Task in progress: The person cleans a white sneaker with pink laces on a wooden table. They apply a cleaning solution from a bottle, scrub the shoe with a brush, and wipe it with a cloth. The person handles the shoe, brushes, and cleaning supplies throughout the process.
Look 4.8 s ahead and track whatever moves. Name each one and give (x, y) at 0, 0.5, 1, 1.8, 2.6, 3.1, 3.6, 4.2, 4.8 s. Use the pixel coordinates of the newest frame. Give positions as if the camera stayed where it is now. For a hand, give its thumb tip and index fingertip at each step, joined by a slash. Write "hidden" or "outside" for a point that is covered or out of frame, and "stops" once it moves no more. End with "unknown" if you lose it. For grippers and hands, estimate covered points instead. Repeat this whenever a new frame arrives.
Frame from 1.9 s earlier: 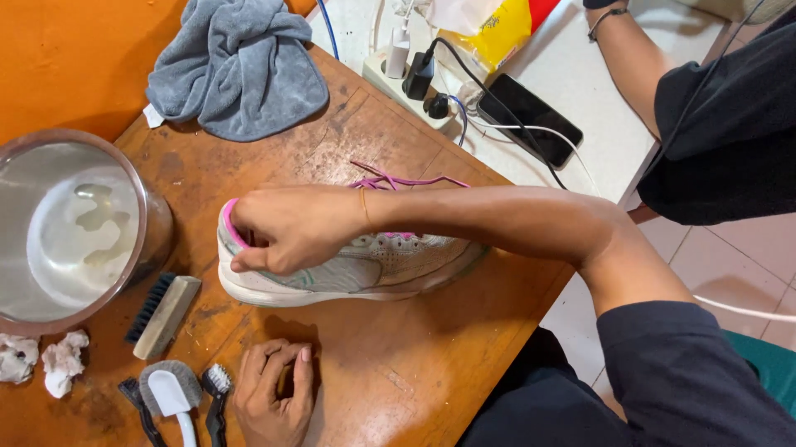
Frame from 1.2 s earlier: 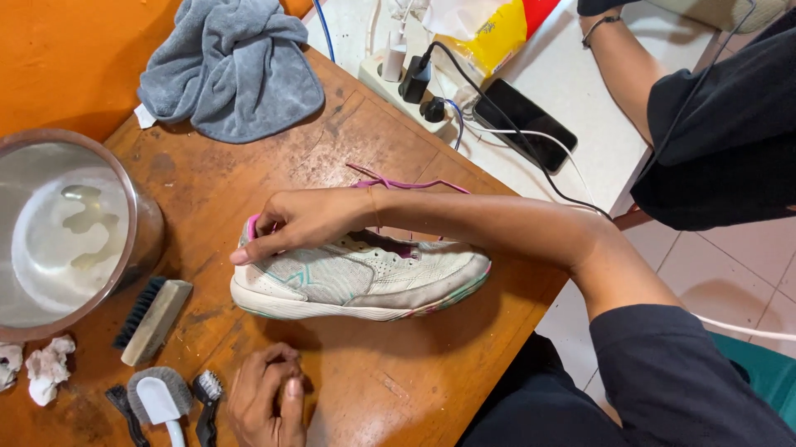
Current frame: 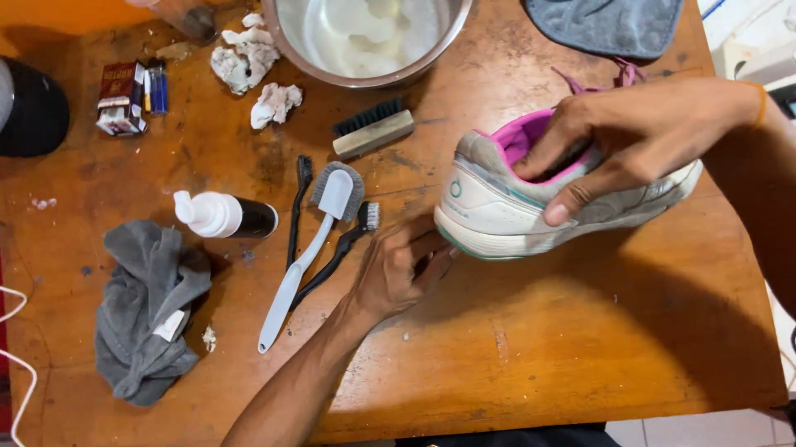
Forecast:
white sneaker with pink lining: (560, 199) (521, 182) (532, 199) (502, 191) (492, 229) (505, 225) (509, 222) (506, 223) (500, 221)
black foam bottle with white pump: (226, 216) (226, 216) (226, 216) (247, 195) (364, 236) (375, 232) (385, 250) (420, 268) (449, 296)
left hand: (454, 245)/(445, 250) (454, 250)/(454, 242) (339, 294)/(353, 268) (273, 189)/(239, 186) (372, 241)/(353, 185) (389, 230)/(378, 188) (412, 260)/(397, 206) (452, 277)/(441, 222) (485, 310)/(481, 255)
right hand: (549, 227)/(519, 233) (538, 212)/(582, 181) (471, 178)/(480, 198) (519, 250)/(517, 246) (431, 184)/(427, 197) (437, 189)/(426, 193) (444, 164)/(424, 159) (443, 157)/(423, 150) (443, 151)/(425, 144)

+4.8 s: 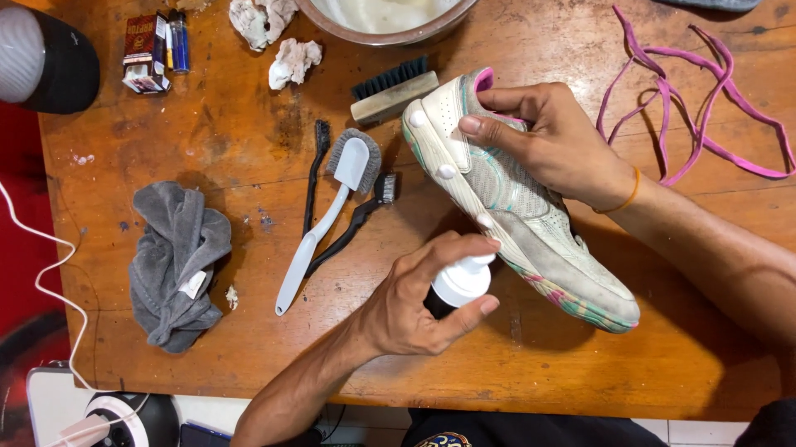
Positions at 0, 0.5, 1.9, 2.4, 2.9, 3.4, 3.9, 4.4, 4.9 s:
white sneaker with pink lining: (520, 209) (517, 210) (563, 215) (559, 233) (566, 232) (568, 235) (565, 233) (572, 237) (570, 242)
black foam bottle with white pump: (458, 283) (329, 213) (229, 161) stops
small black brush with white bristles: (353, 226) (353, 226) (335, 190) (340, 129) (345, 73) (349, 23) (336, 45) (346, 46) (297, 30)
left hand: (492, 306)/(492, 248) (364, 241)/(285, 169) (347, 187)/(345, 160) unknown
right hand: (461, 127)/(443, 117) (462, 138)/(445, 116) (499, 171)/(478, 151) (490, 191)/(466, 168) (503, 185)/(473, 157) (491, 195)/(478, 148) (490, 197)/(478, 147) (494, 194)/(483, 173) (493, 198)/(478, 187)

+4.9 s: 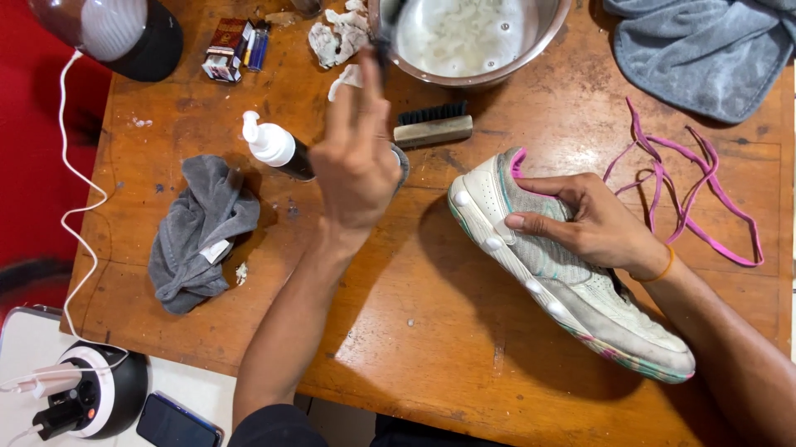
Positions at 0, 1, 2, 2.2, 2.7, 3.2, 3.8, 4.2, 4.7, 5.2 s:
white sneaker with pink lining: (566, 271) (550, 269) (527, 255) (527, 253) (536, 259) (536, 257) (544, 258) (555, 253) stops
small black brush with white bristles: (381, 52) (373, 162) (368, 194) (361, 182) (385, 189) (384, 187) (382, 189) (381, 177) stops
left hand: (376, 122)/(371, 68) (382, 168)/(398, 153) (405, 177)/(399, 204) (407, 171)/(400, 199) (419, 169)/(410, 203) (424, 171)/(411, 201) (429, 172)/(431, 181) (437, 167)/(422, 202) (432, 170)/(421, 203) (439, 175)/(429, 190)
right hand: (506, 221)/(495, 210) (516, 247)/(530, 240) (485, 233)/(493, 246) (490, 235)/(494, 246) (496, 238)/(511, 249) (499, 238)/(506, 241) (507, 233)/(506, 240) (510, 230)/(494, 223) (499, 224)/(521, 242) (506, 218)/(497, 218)

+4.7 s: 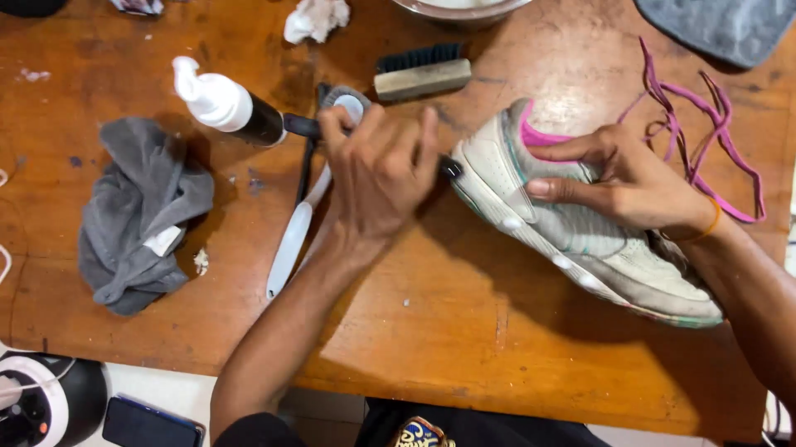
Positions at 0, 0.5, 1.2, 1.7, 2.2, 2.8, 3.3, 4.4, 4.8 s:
white sneaker with pink lining: (582, 230) (582, 225) (600, 224) (604, 228) (598, 236) (604, 216) (603, 233) (601, 251) (628, 264)
small black brush with white bristles: (373, 147) (372, 146) (426, 132) (437, 136) (431, 112) (423, 113) (440, 141) (439, 147) (467, 124)
left hand: (445, 131)/(428, 172) (453, 137)/(436, 155) (502, 115)/(473, 145) (504, 118)/(481, 149) (480, 91)/(452, 137) (499, 99)/(480, 133) (497, 123)/(481, 146) (508, 139)/(469, 171) (548, 118)/(496, 160)
right hand: (523, 194)/(546, 214) (526, 186)/(513, 185) (539, 173)/(534, 184) (557, 178)/(541, 151) (608, 225)/(595, 184) (606, 173)/(597, 160) (548, 171)/(532, 160) (545, 197)/(527, 166) (572, 207)/(550, 178)

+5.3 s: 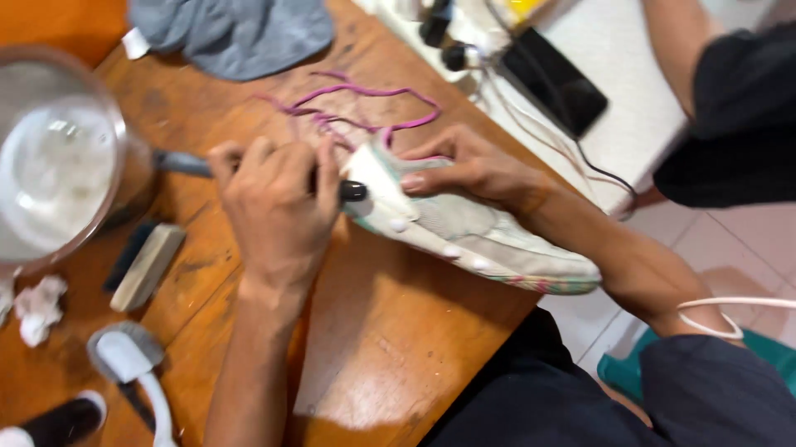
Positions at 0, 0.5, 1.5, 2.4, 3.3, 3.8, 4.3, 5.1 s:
small black brush with white bristles: (261, 175) (267, 184) (277, 197) (274, 202) (267, 202) (264, 201) (271, 199) (272, 197)
left hand: (331, 139)/(315, 178) (330, 150)/(315, 197) (325, 161)/(313, 211) (342, 169)/(328, 214) (323, 163)/(308, 218) stops

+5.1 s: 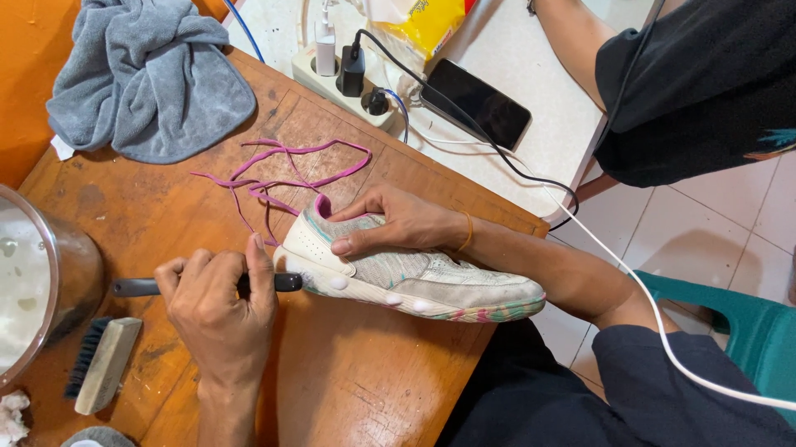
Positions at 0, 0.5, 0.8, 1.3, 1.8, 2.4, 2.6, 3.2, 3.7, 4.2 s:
white sneaker with pink lining: (408, 271) (339, 265) (254, 336) (222, 380) (219, 377) (241, 346) (256, 347) (244, 350) (245, 361) (247, 362)
small black brush with white bristles: (206, 284) (24, 392) outside outside outside outside outside outside outside outside
left hand: (254, 237)/(249, 290) (39, 324)/(89, 390) (10, 422)/outside outside (63, 438)/outside (9, 423)/(35, 446) (44, 411)/(71, 442) (77, 405)/(113, 432) (68, 431)/(107, 443) (53, 425)/(94, 442)
right hand: (334, 253)/(319, 249) (339, 267)/(319, 234) (293, 365)/(312, 328) (257, 402)/(254, 384) (253, 403)/(226, 397) (176, 356)/(172, 356) (186, 363)/(169, 355) (168, 363)/(152, 351) (164, 369)/(148, 357) (170, 371)/(156, 365)

